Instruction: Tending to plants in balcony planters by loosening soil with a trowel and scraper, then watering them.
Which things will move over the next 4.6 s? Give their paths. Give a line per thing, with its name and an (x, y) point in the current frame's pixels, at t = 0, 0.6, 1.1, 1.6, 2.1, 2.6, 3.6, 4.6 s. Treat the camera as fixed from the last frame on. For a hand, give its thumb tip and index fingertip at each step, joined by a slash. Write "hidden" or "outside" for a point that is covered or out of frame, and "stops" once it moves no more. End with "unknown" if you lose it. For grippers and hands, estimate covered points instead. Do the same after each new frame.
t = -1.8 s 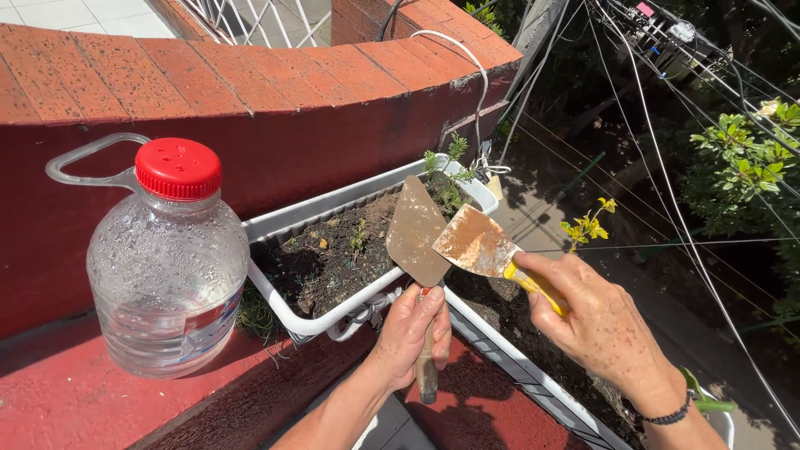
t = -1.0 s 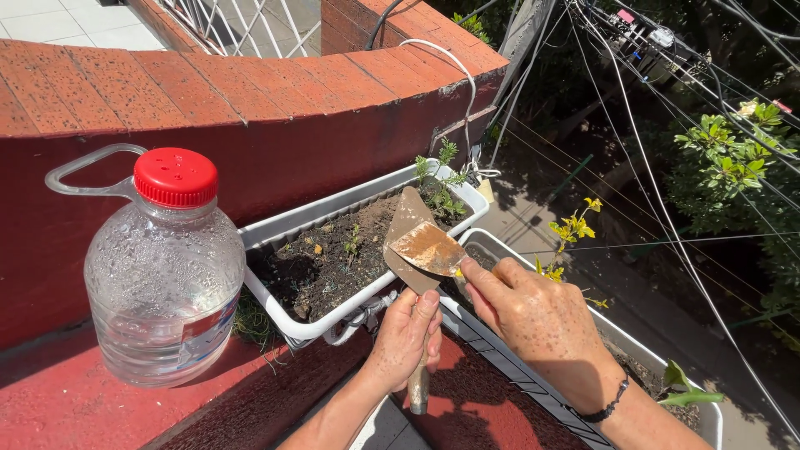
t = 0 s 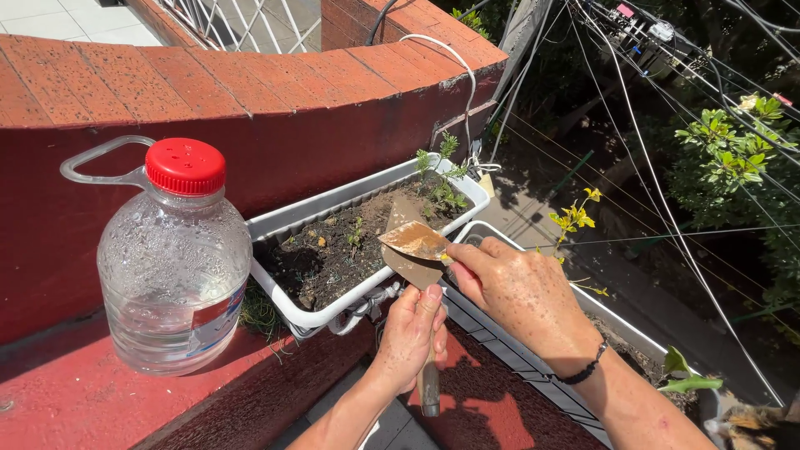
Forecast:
pointed metal trowel with wooden handle: (416, 267) (414, 265) (410, 262) (423, 266) (422, 263) (411, 257) (412, 255) (414, 251)
scraper with yellow handle: (440, 252) (440, 245) (442, 253) (444, 238) (449, 239) (450, 249) (475, 228) (440, 297)
right hand: (455, 267)/(447, 246) (460, 258)/(458, 242) (458, 269)/(449, 250) (461, 251)/(457, 239) (468, 250)/(461, 237) (470, 259)/(466, 246) (491, 244)/(483, 225) (463, 321)/(452, 288)

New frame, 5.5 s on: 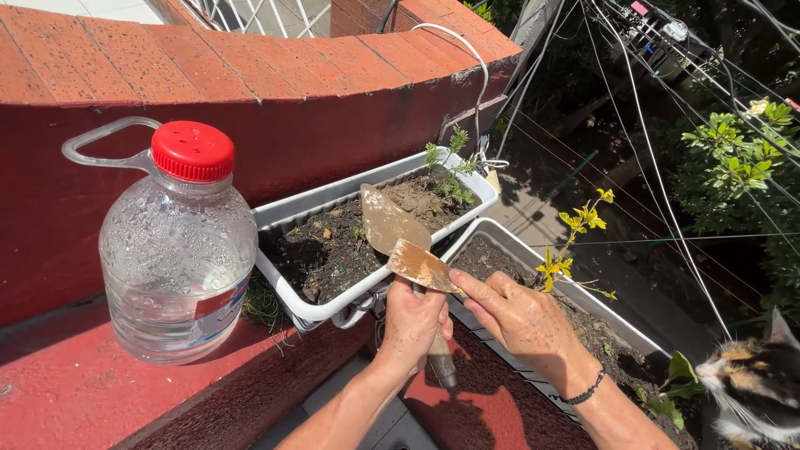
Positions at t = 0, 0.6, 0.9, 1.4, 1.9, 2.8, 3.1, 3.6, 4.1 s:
pointed metal trowel with wooden handle: (401, 236) (402, 241) (410, 237) (424, 230) (426, 226) (428, 237) stops
scraper with yellow handle: (449, 281) (458, 266) (460, 250) (461, 269) (466, 256) (456, 234) (450, 224) (455, 221) (453, 215)
left hand: (446, 281)/(439, 282) (442, 278)/(437, 280) (448, 271)/(445, 273) (448, 263)/(453, 272) (450, 259)/(441, 280) (450, 260)/(451, 274) (449, 261)/(450, 276) (451, 262)/(453, 277) (454, 262)/(446, 282)
right hand: (472, 306)/(457, 272) (482, 290)/(467, 265) (480, 268)/(465, 245) (488, 288)/(467, 261) (482, 276)/(478, 256) (477, 246)/(476, 251) (467, 245)/(463, 240) (469, 234)/(467, 235) (461, 233)/(461, 216)

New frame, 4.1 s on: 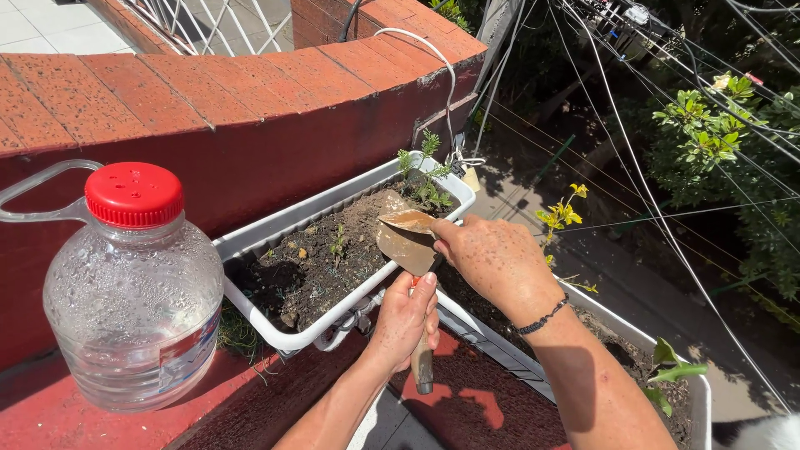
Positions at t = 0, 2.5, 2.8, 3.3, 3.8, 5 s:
pointed metal trowel with wooden handle: (409, 250) (426, 290) (471, 302) (516, 341) (449, 378) outside
scraper with yellow handle: (428, 226) outside outside hidden hidden hidden
left hand: (433, 274)/(427, 294) (435, 354)/(439, 367) (490, 359)/(496, 369) (519, 403)/(515, 400) (412, 448)/(396, 438) outside
right hand: (437, 244)/(436, 226) outside outside (699, 340)/(684, 344) (487, 366)/(480, 358) (115, 224)/(165, 177)

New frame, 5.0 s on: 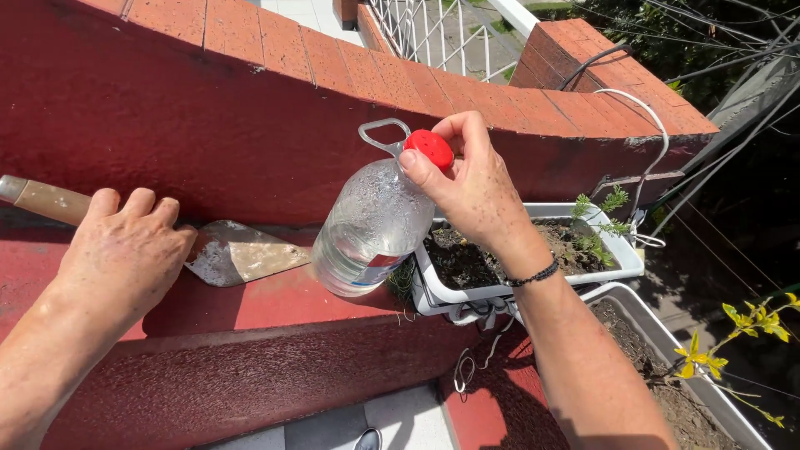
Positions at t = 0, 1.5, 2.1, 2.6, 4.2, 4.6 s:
pointed metal trowel with wooden handle: (219, 250) (410, 217) (413, 215) (278, 271) hidden hidden
clear plastic bottle with red cap: (378, 220) (479, 439) (483, 446) (477, 431) (473, 447) (474, 444)
left hand: (162, 243)/(166, 258) (339, 222)/(370, 192) (340, 231)/(372, 197) (229, 295)/(205, 279) outside outside
right hand: (406, 157)/(434, 142) outside/(504, 433) outside/(511, 438) (467, 439)/(501, 403) outside outside

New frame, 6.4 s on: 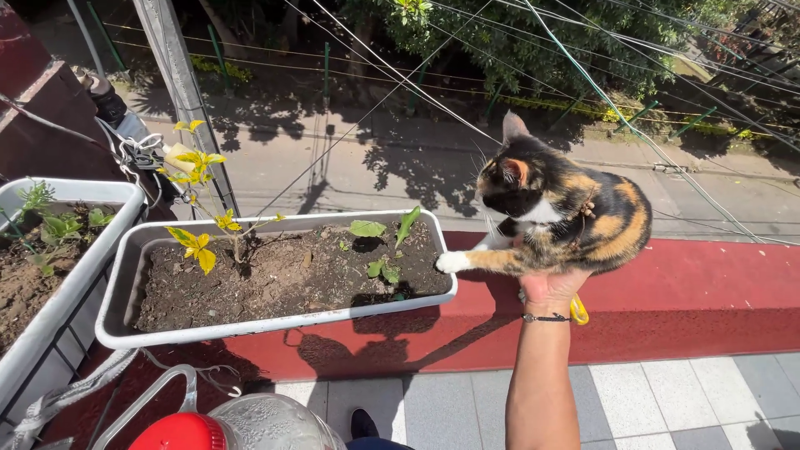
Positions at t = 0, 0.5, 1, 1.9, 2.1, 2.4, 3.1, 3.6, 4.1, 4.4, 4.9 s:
clear plastic bottle with red cap: hidden hidden outside (93, 414) (160, 314) (153, 278) (127, 274) (117, 300) (88, 344) (73, 356) (80, 339)
calico cat: (569, 215) (504, 223) (504, 223) (504, 223) (504, 223) hidden hidden hidden hidden hidden hidden
right hand: (605, 244)/(553, 214) (516, 281)/(489, 284) (358, 344)/(349, 321) outside/(170, 379) (239, 398)/(282, 251) (224, 333)/(266, 211) (200, 320)/(239, 198) (195, 333)/(229, 203) (199, 353)/(201, 209) (182, 364)/(171, 211) (184, 353)/(189, 204)

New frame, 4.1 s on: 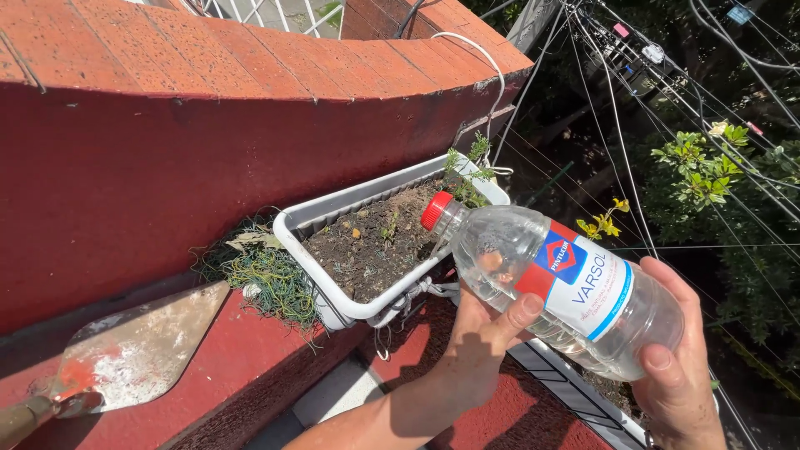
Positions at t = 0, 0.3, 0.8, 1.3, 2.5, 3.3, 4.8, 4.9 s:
clear plastic bottle with red cap: (556, 285) (549, 286) (550, 279) (537, 277) (528, 274) (530, 265) (523, 240) (511, 239)
left hand: (533, 302)/(501, 253) (525, 305)/(497, 257) (527, 293)/(496, 251) (513, 302)/(487, 252) (500, 294)/(481, 250) (500, 287)/(487, 237) (489, 255)/(473, 214) (483, 257)/(464, 215)
right hand: (651, 352)/(647, 264) (650, 351)/(642, 254) (644, 344)/(645, 256) (636, 345)/(633, 247) (622, 336)/(624, 244) (619, 323)/(626, 231) (621, 305)/(628, 212) (611, 304)/(618, 213)

